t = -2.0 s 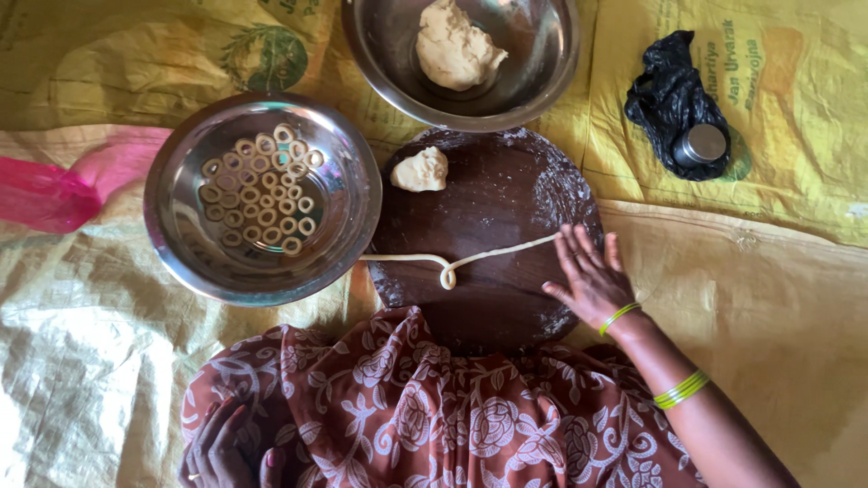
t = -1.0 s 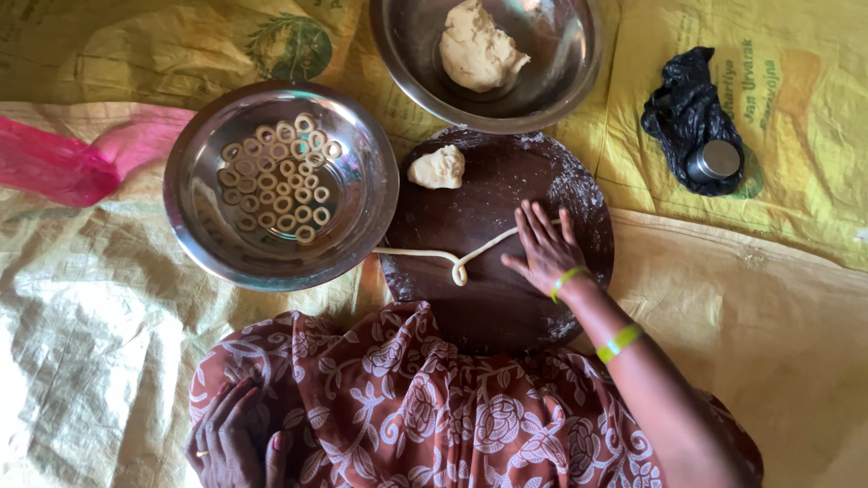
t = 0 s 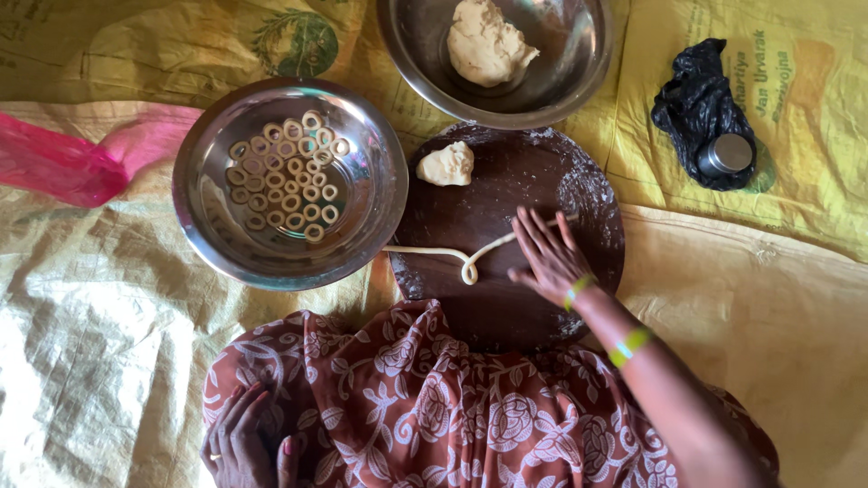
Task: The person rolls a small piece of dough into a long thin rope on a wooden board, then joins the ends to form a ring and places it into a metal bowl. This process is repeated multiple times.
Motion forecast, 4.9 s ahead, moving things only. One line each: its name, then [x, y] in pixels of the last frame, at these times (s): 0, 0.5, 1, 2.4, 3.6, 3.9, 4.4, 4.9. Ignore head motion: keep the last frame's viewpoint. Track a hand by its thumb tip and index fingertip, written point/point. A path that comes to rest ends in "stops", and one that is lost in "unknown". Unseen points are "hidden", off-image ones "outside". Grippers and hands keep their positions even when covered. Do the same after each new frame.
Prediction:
right hand: [508, 275]/[517, 218] [486, 263]/[498, 210] [497, 308]/[501, 250] [482, 300]/[480, 242] [486, 288]/[496, 230] [485, 288]/[500, 228] [510, 300]/[524, 242] [513, 297]/[523, 247]

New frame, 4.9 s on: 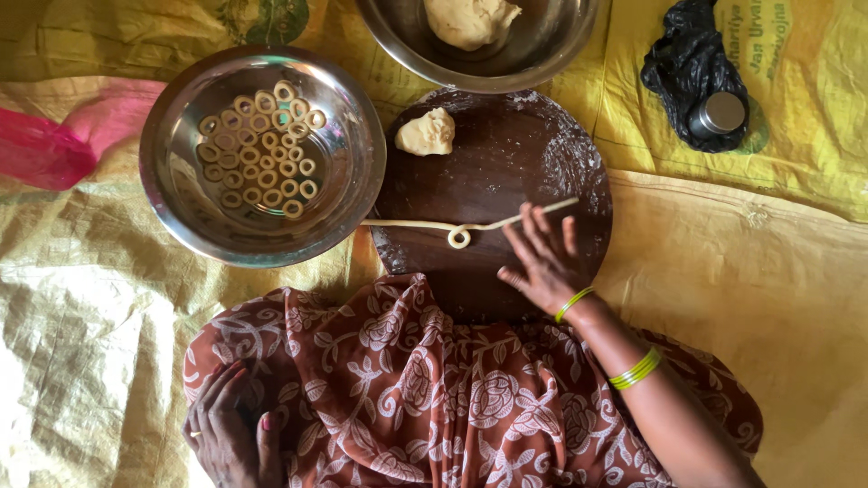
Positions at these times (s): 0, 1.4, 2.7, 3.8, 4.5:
thin dough rope: [488, 226] [513, 229] [513, 238] [502, 223] [505, 255]
left hand: [272, 406]/[238, 369] [424, 309]/[424, 263] [425, 250]/[373, 227] [436, 245]/[385, 218] [477, 277]/[467, 229]
right hand: [502, 271]/[513, 219] [521, 273]/[536, 219] [551, 312]/[564, 239] [493, 234]/[493, 218] [498, 260]/[499, 248]

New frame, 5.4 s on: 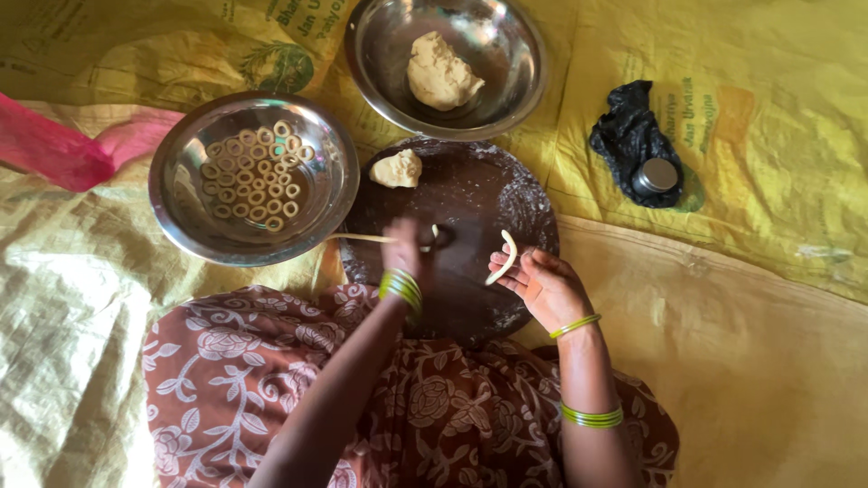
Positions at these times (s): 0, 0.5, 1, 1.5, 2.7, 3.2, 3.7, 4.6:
thin dough rope: [509, 260] [467, 275] [460, 273] [454, 272] [445, 267] [452, 267] stops
left hand: [432, 244]/[422, 230] [430, 284]/[433, 255] [418, 283]/[402, 261] [394, 269]/[390, 259] [424, 336]/[413, 331] [428, 339]/[418, 333] [429, 338]/[418, 332] [431, 332]/[417, 326]
right hand: [529, 254]/[518, 258] [530, 280]/[538, 275] [507, 285]/[508, 272] [525, 277]/[521, 251] [535, 293]/[517, 245] [536, 304]/[515, 258] [534, 312]/[508, 270] [520, 301]/[496, 258]

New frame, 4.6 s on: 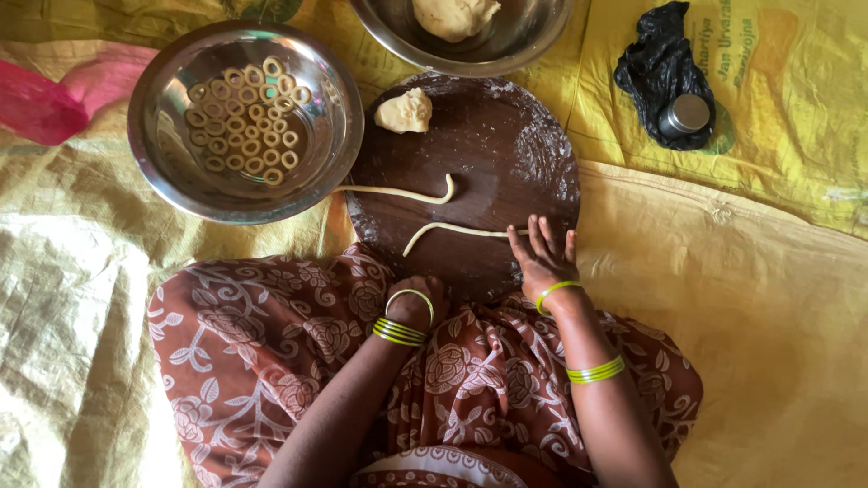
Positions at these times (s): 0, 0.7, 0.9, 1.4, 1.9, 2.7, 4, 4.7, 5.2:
thin dough rope: [468, 230] [471, 233] [470, 234] [470, 234] [486, 236] [461, 237] [440, 237] [435, 233] [516, 295]
tiny dough bit: hidden hidden hidden hidden hidden [552, 216] [452, 179] [436, 191] [436, 191]
left hand: [446, 299]/[430, 292] [445, 300]/[431, 294] [445, 298]/[431, 293] [446, 298]/[433, 294] [464, 254]/[474, 226] [504, 240]/[509, 229] [435, 215]/[433, 212] [457, 220]/[455, 213] [498, 283]/[498, 258]
right hand: [543, 269]/[517, 222] [523, 269]/[496, 222] [514, 271]/[489, 226] [552, 233]/[547, 214] [527, 244]/[528, 234] [557, 224]/[556, 213] [456, 187]/[457, 178] [473, 238]/[469, 224] [517, 312]/[525, 278]

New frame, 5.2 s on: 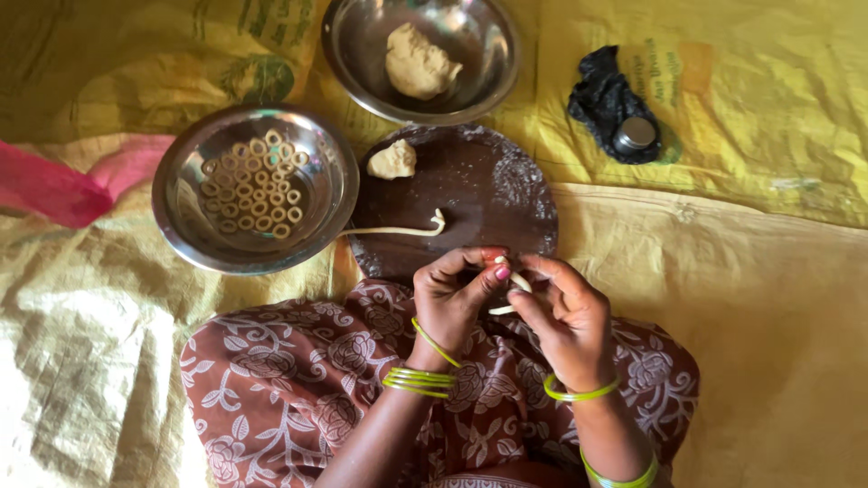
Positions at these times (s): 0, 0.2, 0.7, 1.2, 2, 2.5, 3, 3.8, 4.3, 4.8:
thin dough rope: [521, 285] [549, 315] [607, 431] [555, 383] [483, 263] [470, 263] [477, 260] stops
left hand: [505, 273]/[501, 253] [524, 301]/[528, 273] [586, 384]/[598, 361] [584, 315]/[575, 304] [436, 265]/[434, 254] [430, 314]/[425, 296] [472, 341]/[453, 337] [473, 355]/[476, 345] [479, 353]/[484, 346] [471, 350]/[476, 343]
right hand: [523, 295]/[525, 267] [549, 308]/[549, 284] [638, 393]/[608, 372] [616, 384]/[550, 339] [526, 266]/[521, 255] [506, 264]/[505, 233] [450, 298]/[455, 250] [446, 320]/[441, 273] [436, 306]/[432, 269] [442, 294]/[441, 257]

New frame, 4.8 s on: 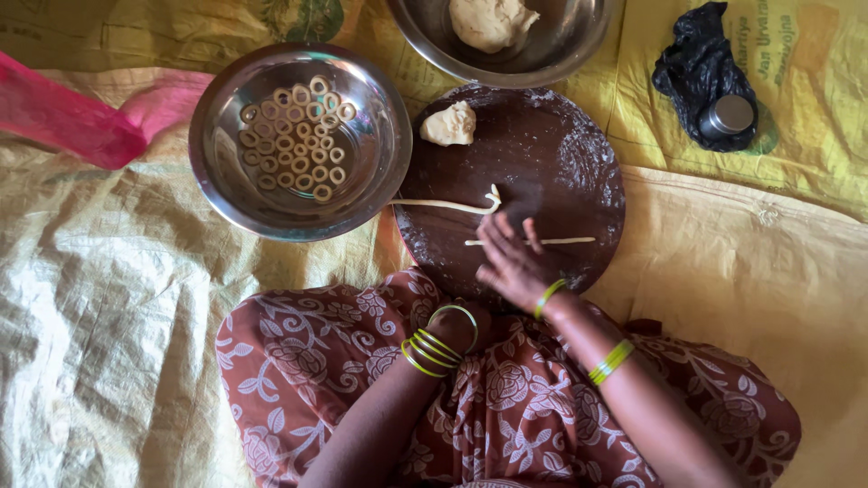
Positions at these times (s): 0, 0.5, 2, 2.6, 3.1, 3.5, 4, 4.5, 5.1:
left hand: [505, 328]/[509, 320] [501, 322]/[504, 312] [506, 329]/[489, 323] [501, 328]/[491, 323] [504, 327]/[494, 319] [508, 326]/[492, 317] [510, 321]/[487, 319] [506, 323]/[487, 319] [502, 323]/[479, 324]
right hand: [482, 270]/[485, 227] [488, 274]/[495, 226] [535, 244]/[536, 210] [501, 268]/[520, 218] [499, 271]/[517, 222] [564, 266]/[583, 215] [517, 267]/[540, 217] [580, 267]/[599, 215] [603, 244]/[637, 202]

